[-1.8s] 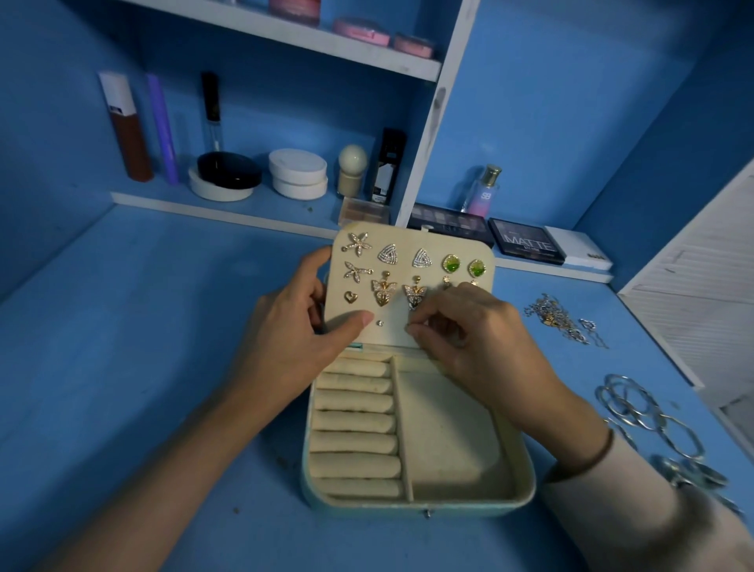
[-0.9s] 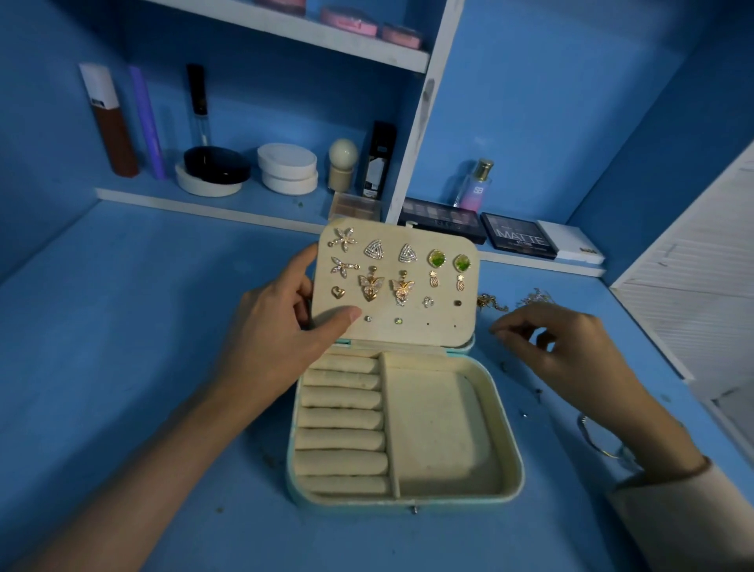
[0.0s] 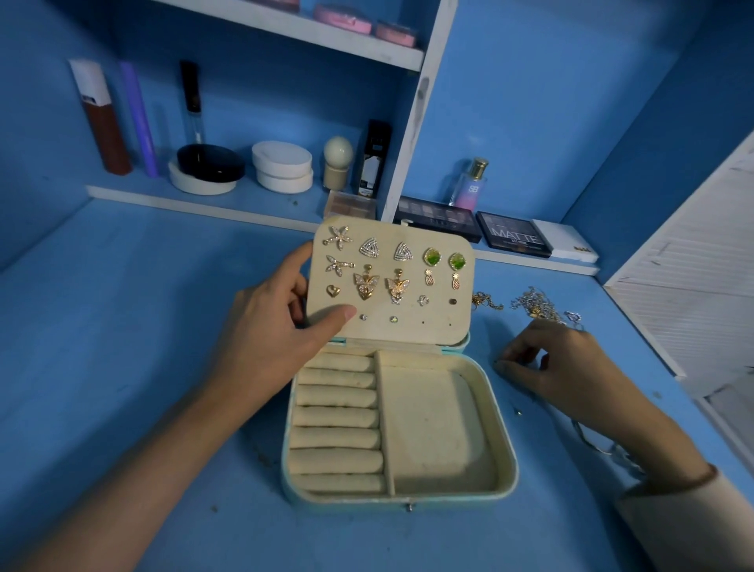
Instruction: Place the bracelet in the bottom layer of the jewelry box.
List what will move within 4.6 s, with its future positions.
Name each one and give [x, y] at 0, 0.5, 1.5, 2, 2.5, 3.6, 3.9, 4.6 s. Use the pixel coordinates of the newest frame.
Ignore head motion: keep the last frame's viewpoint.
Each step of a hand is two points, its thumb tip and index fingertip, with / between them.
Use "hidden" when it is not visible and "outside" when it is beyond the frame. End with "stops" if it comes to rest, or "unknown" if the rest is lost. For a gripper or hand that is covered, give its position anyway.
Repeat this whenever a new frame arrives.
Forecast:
cream earring panel of jewelry box: [390, 282] [392, 282] [393, 279] [402, 284] [410, 328] [396, 382] stops
left hand: [353, 309]/[329, 235] [352, 301]/[332, 232] [424, 380]/[423, 326] [363, 349]/[400, 331] [328, 365]/[398, 324] [394, 432]/[391, 335] [395, 436]/[394, 333] [393, 438]/[387, 334]
right hand: [499, 366]/[499, 366] [474, 299]/[476, 302] [430, 248]/[433, 252] [448, 267]/[449, 273] [499, 367]/[494, 367] [403, 332]/[400, 338] [402, 336]/[399, 338] [397, 344]/[395, 343]

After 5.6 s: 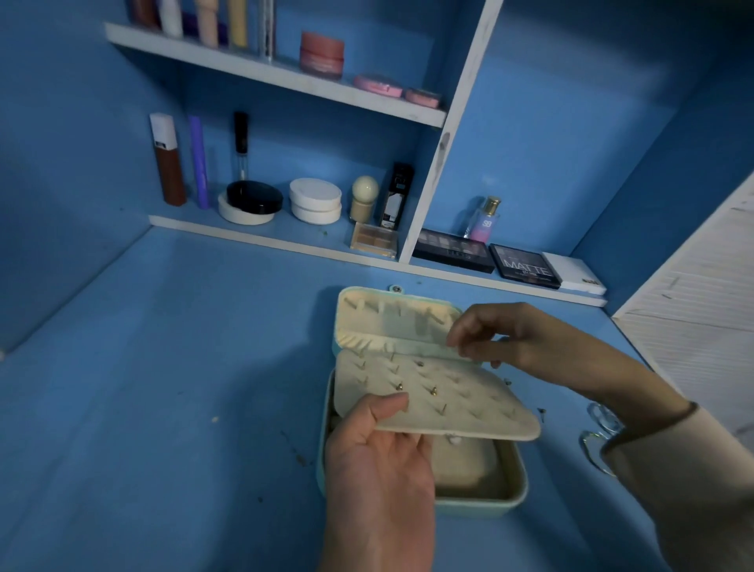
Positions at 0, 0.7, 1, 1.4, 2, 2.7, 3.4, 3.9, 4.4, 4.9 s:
cream earring panel of jewelry box: [426, 395] [433, 328] [426, 310] [424, 308] [415, 310] stops
small stud earring: [527, 429] [527, 429] [527, 429] [527, 429] [527, 429] [527, 438] [450, 355] [443, 355] [434, 344] [437, 345]
left hand: [436, 416]/[411, 348] [413, 329]/[406, 332] [403, 343]/[416, 337] [362, 318]/[357, 286] [352, 306]/[364, 289] stops
right hand: [463, 353]/[449, 352] [495, 362]/[483, 347] [487, 347]/[481, 338] [483, 345]/[474, 333] [492, 352]/[476, 323] [524, 440]/[531, 430] [456, 357]/[457, 360] [447, 357]/[448, 359] [439, 342]/[442, 343] [468, 339]/[449, 335]

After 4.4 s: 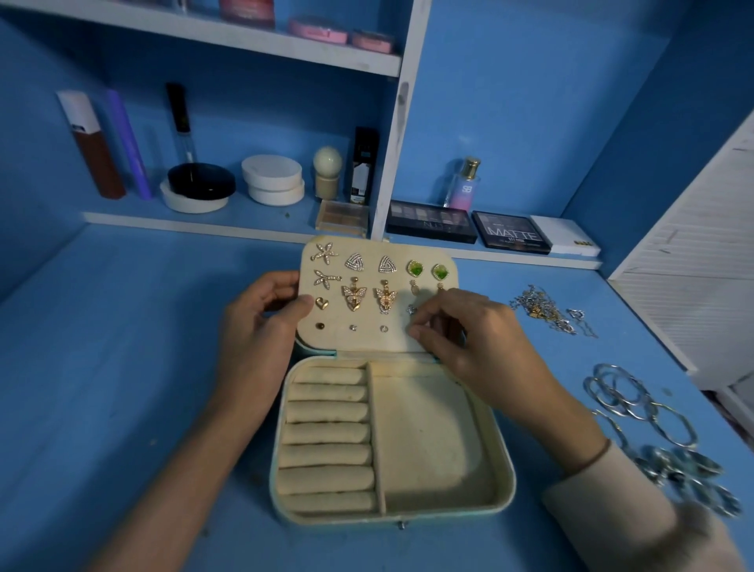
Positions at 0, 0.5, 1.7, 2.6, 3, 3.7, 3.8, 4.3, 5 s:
cream earring panel of jewelry box: [377, 296] [378, 296] [379, 295] [379, 295] [382, 291] [387, 291] [388, 292] [392, 313] [393, 381]
left hand: [309, 295]/[317, 277] [310, 295]/[318, 277] [310, 295]/[320, 278] [309, 296]/[321, 278] [310, 294]/[316, 275] [428, 376]/[440, 347] [417, 366]/[443, 344] [413, 352]/[430, 331] [423, 418]/[423, 359]
right hand: [413, 328]/[417, 327] [444, 321]/[422, 318] [491, 364]/[502, 364] [507, 343]/[501, 347] [458, 245]/[456, 247] [442, 258]/[446, 262] [445, 261]/[448, 266] [477, 320]/[487, 329] [463, 311]/[466, 319]

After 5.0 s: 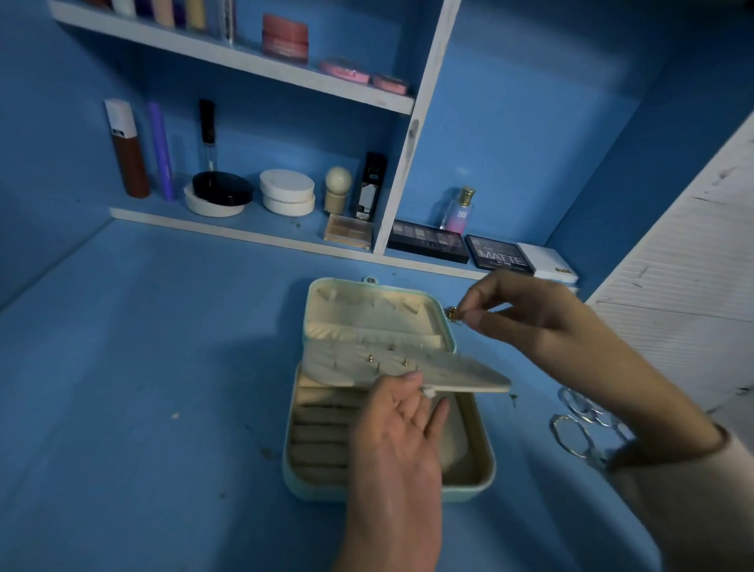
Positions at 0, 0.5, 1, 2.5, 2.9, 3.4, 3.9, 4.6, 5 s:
cream earring panel of jewelry box: [398, 367] [390, 368] [389, 369] [393, 365] [404, 333] [394, 299] [391, 296] [385, 297] [383, 297]
left hand: [424, 393]/[423, 352] [431, 396]/[429, 359] [424, 393]/[426, 359] [425, 384]/[425, 352] [494, 406]/[423, 335] [459, 377]/[422, 330] [325, 294]/[328, 237] [314, 301]/[327, 255] [315, 302]/[327, 255]
right hand: [458, 315]/[460, 321] [427, 341]/[418, 348] [420, 344]/[416, 351] [479, 370]/[455, 361] [464, 355]/[461, 351] [455, 331]/[451, 329] [451, 325]/[441, 318] [510, 370]/[508, 372] [500, 396]/[522, 402]

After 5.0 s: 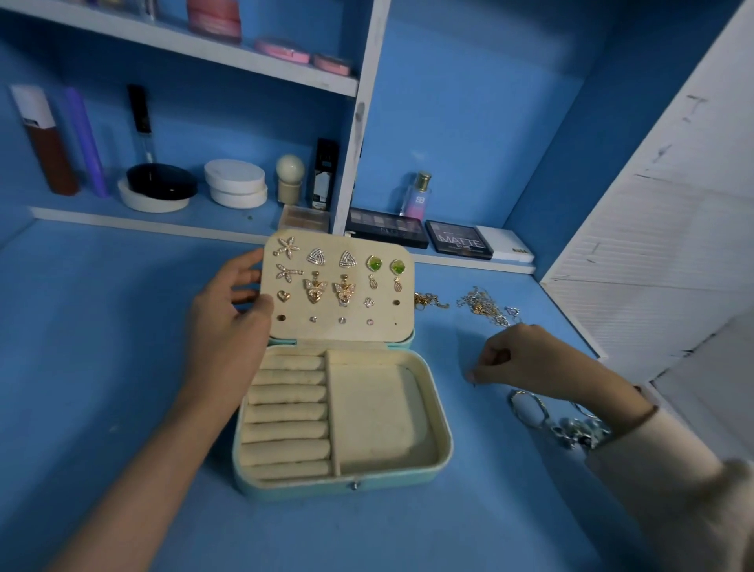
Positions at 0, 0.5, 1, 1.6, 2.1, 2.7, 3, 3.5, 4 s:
small stud earring: [472, 379] [410, 322] [400, 327] [393, 325] stops
right hand: [461, 377]/[482, 381] [411, 323]/[412, 321] [403, 331]/[401, 323] [396, 328]/[396, 325] [457, 321]/[446, 318] [444, 350]/[440, 347] [442, 354]/[440, 354] [440, 347]/[439, 346] [448, 348]/[443, 349]

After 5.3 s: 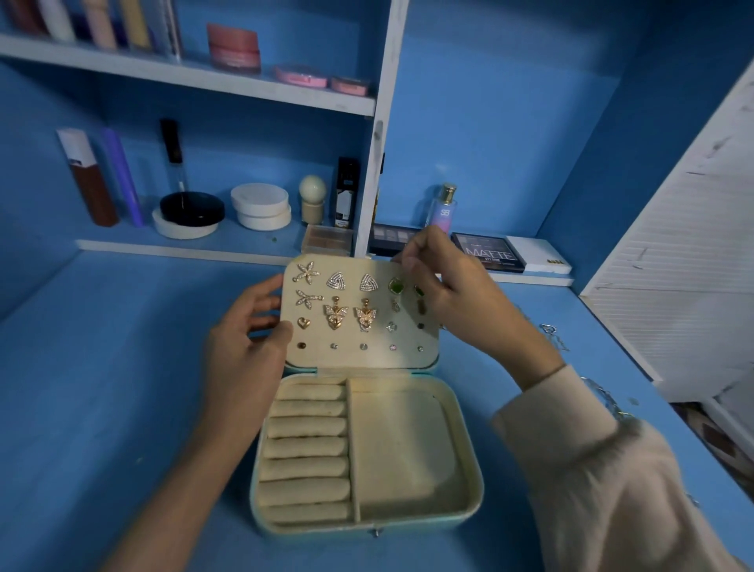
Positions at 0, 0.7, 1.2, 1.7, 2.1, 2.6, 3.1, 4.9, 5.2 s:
cream earring panel of jewelry box: [359, 311] [364, 309] [368, 328] [365, 402] stops
left hand: [286, 323]/[291, 273] [428, 382]/[438, 357] [440, 379]/[436, 348] [466, 416]/[475, 391] [451, 416]/[469, 409] [444, 412]/[462, 405] [445, 401]/[465, 436] [454, 424]/[453, 396] [448, 426]/[468, 445]
right hand: [410, 260]/[406, 267] [429, 269]/[435, 278] [459, 315]/[460, 321] [477, 397]/[464, 401] [433, 347]/[426, 352] [428, 349]/[424, 352] [423, 351]/[421, 356] [423, 360]/[420, 366] [421, 364]/[427, 367]

